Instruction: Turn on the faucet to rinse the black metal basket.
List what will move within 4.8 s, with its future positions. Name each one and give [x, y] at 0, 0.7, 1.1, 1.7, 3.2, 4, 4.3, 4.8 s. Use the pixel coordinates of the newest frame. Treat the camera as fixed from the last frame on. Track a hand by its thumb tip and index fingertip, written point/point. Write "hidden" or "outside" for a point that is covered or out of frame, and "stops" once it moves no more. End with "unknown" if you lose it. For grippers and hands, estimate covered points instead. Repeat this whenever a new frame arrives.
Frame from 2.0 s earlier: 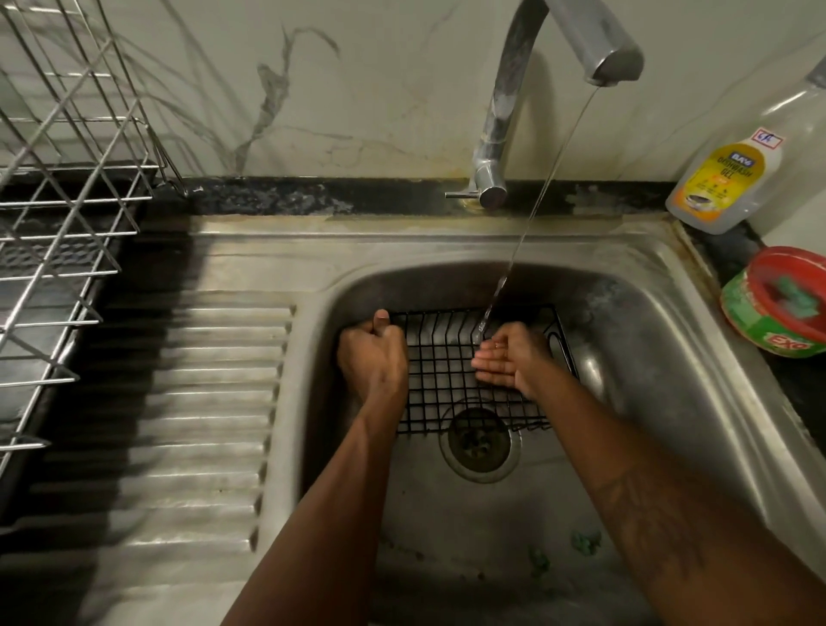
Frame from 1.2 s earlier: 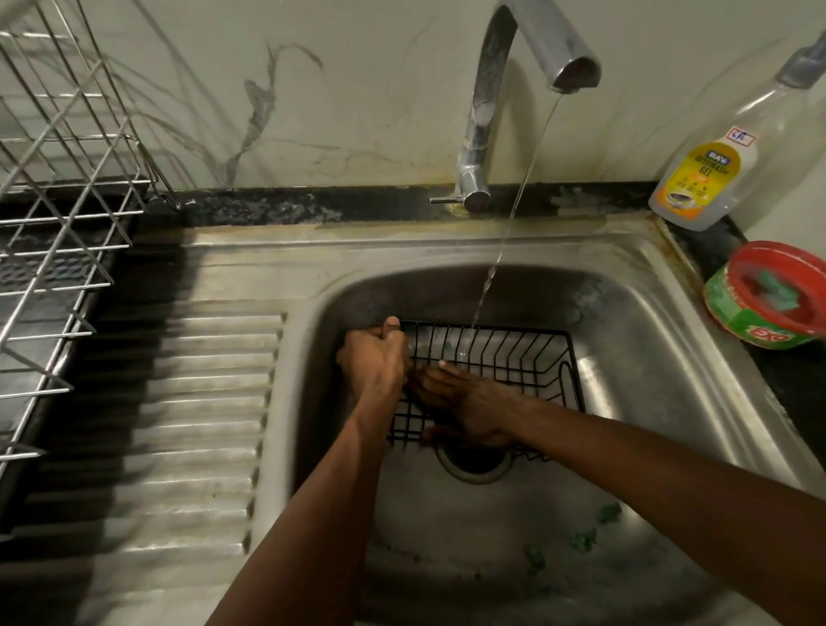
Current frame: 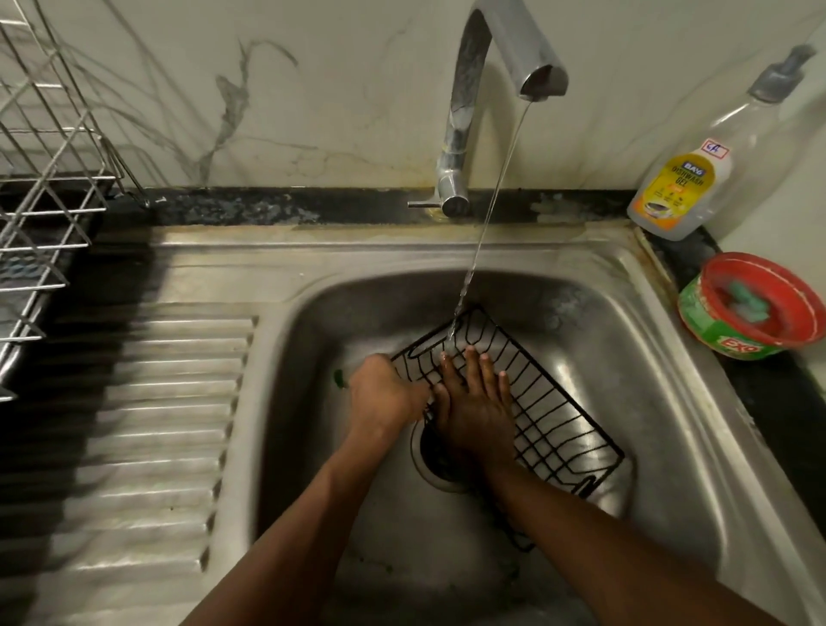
black wire basket: [506, 423] [493, 418] [456, 400] [450, 382] [482, 356] [473, 361] [471, 357] [475, 353]
left hand: [414, 384]/[404, 376] [429, 430]/[425, 412] [392, 355]/[399, 355] [371, 343]/[370, 355] [447, 305]/[434, 328] [356, 271]/[376, 302] [355, 264]/[375, 298] [362, 261]/[373, 300]
right hand: [437, 391]/[446, 360] [444, 386]/[461, 347] [410, 410]/[428, 378] [442, 393]/[446, 338] [462, 305]/[480, 316] [442, 279]/[463, 325] [427, 299]/[446, 318] [454, 284]/[479, 331]

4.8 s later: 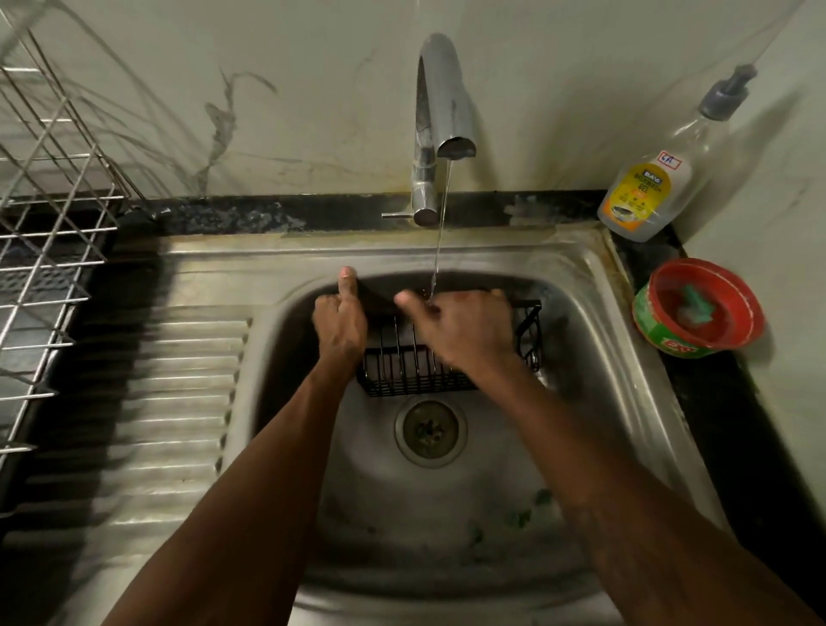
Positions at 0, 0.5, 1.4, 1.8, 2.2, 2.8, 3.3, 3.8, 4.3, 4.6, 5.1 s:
black wire basket: [447, 348] [445, 345] [431, 333] [446, 315] [433, 313] [459, 319] [446, 307] [431, 310] [451, 315] [465, 325] [454, 339]
left hand: [344, 266]/[357, 300] [334, 261]/[354, 304] [381, 264]/[392, 309] [371, 266]/[391, 302] [372, 237]/[393, 273] [389, 251]/[412, 279] [372, 246]/[384, 265] [374, 239]/[396, 258] [388, 220]/[403, 281] [389, 256]/[397, 287] [366, 280]/[376, 306]
right hand: [425, 288]/[452, 328] [417, 296]/[455, 331] [398, 270]/[421, 294] [376, 225]/[424, 276] [387, 227]/[418, 276] [414, 264]/[428, 276] [397, 268]/[405, 267] [426, 223]/[448, 262] [393, 218]/[417, 259] [408, 236]/[416, 289] [370, 293]/[383, 320]

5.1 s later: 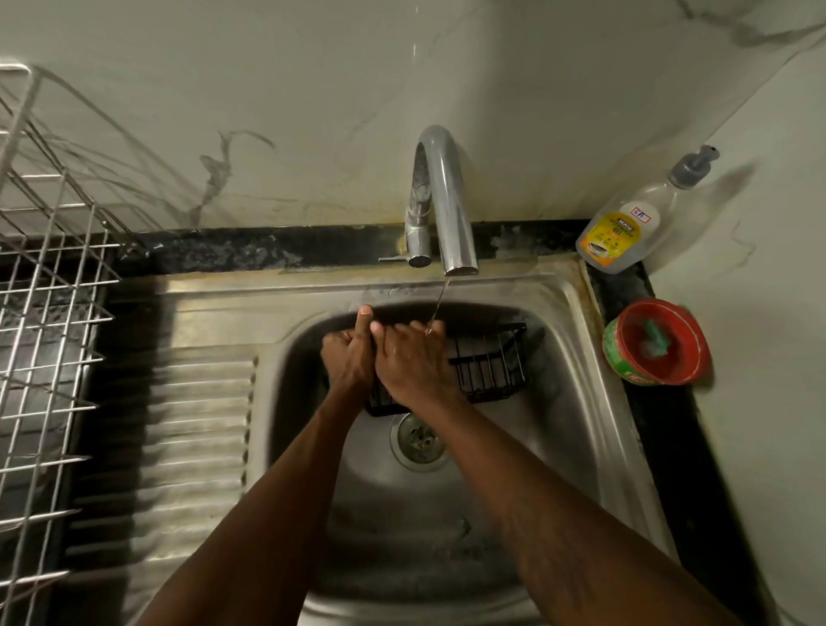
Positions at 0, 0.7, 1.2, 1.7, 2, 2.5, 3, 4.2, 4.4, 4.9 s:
black wire basket: [447, 368] [438, 369] [440, 371] [440, 369] [438, 367] [442, 363] [439, 369] [427, 358] [435, 365] [431, 393]
left hand: [363, 312]/[373, 336] [351, 300]/[365, 322] [350, 292]/[362, 322] [348, 294]/[364, 322] [345, 299]/[366, 329] [387, 310]/[394, 346] [371, 318]/[388, 332] [375, 296]/[389, 316] [369, 305]/[381, 340] [386, 305]/[407, 338]
right hand: [369, 331]/[380, 352] [364, 343]/[374, 353] [416, 314]/[429, 356] [427, 313]/[447, 357] [371, 338]/[386, 350] [421, 304]/[447, 340] [378, 305]/[416, 348] [417, 281]/[442, 312] [402, 272]/[432, 289] [379, 277]/[395, 292]

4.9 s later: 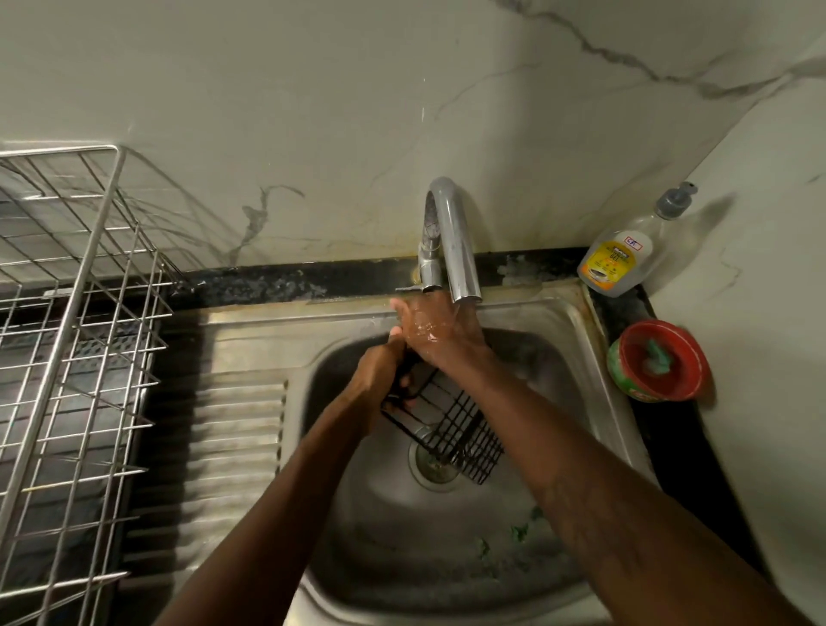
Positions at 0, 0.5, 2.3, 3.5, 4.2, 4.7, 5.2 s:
black wire basket: [447, 410] [454, 403] [427, 393] [427, 398] [419, 407] [438, 390] [444, 388]
left hand: [403, 330]/[423, 360] [383, 369]/[410, 379] [346, 372]/[349, 373] [356, 357]/[360, 391] [335, 376]/[342, 411] [399, 350]/[421, 366] [468, 352]/[471, 352]
right hand: [397, 306]/[411, 319] [396, 326]/[409, 313] [445, 346]/[475, 368] [455, 338]/[463, 357] [422, 350]/[453, 355] [419, 340]/[451, 339] [488, 330]/[472, 341]

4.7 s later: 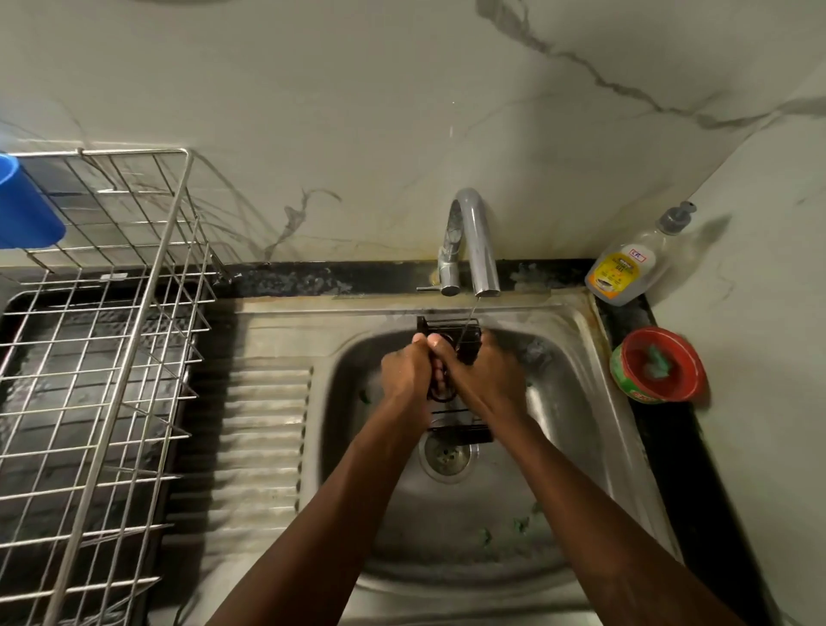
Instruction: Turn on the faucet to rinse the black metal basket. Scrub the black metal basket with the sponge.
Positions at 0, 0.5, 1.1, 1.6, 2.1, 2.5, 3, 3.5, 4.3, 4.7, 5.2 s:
black wire basket: [453, 379] [458, 380] [449, 403] [452, 407] [452, 406] [459, 422] [464, 417] [464, 417] [455, 415] [455, 413] [464, 419]
small green sponge: [657, 363] [657, 363] [657, 363] [657, 363] [657, 363] [657, 363] hidden hidden [488, 362] [459, 361] [436, 369]
left hand: [418, 343]/[439, 357] [481, 348]/[484, 348] [446, 365]/[449, 368] [445, 330]/[446, 330] [453, 307]/[452, 282] [501, 341]/[504, 331] [622, 372]/[618, 362] [629, 379]/[634, 373] [395, 395]/[401, 404] [390, 414]/[393, 416] [400, 413]/[390, 380]
right hand: [438, 332]/[466, 335] [501, 328]/[485, 339] [521, 359]/[495, 385] [500, 352]/[509, 364] [486, 344]/[482, 357] [500, 344]/[493, 352] [646, 363]/[653, 354] [621, 357]/[646, 350] [484, 357]/[484, 361] [457, 369]/[459, 352] [443, 377]/[433, 369]

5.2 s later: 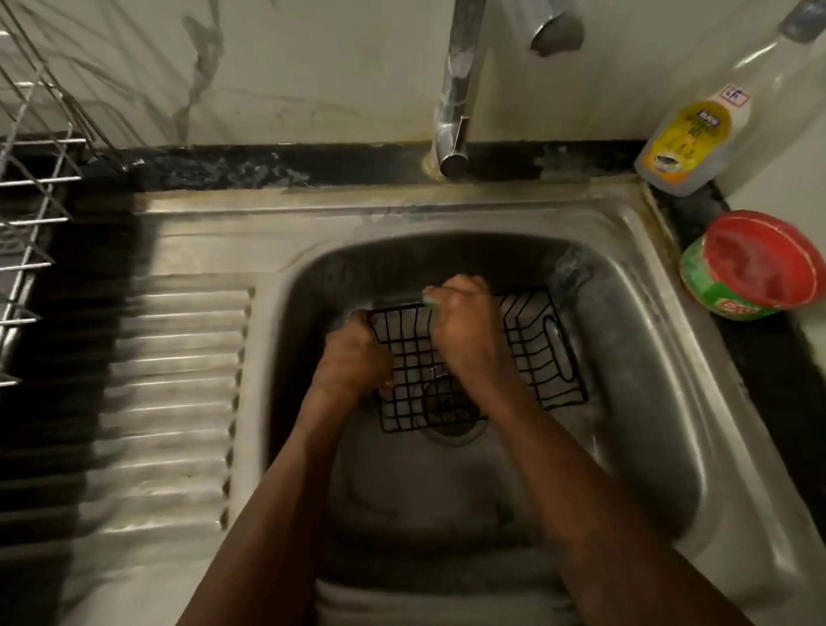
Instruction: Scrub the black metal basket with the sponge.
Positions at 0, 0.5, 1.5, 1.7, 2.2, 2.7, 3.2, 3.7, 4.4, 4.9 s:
small green sponge: [431, 297] [415, 304] [499, 284] [473, 289] [444, 282] [416, 306] [478, 284] [416, 303] [428, 311] [483, 296]
left hand: [385, 358]/[369, 317] [384, 368]/[366, 329] [375, 360]/[371, 336] [376, 361]/[371, 335] [378, 364]/[373, 344] [378, 360]/[373, 330] [375, 361]/[374, 348] [384, 365]/[371, 333] stops
right hand: [442, 306]/[428, 297] [419, 320]/[419, 322] [513, 286]/[506, 271] [483, 296]/[476, 276] [451, 303]/[446, 261] [433, 309]/[433, 297] [484, 296]/[485, 298] [429, 313]/[427, 303] [431, 320]/[425, 285] [477, 300]/[477, 293]

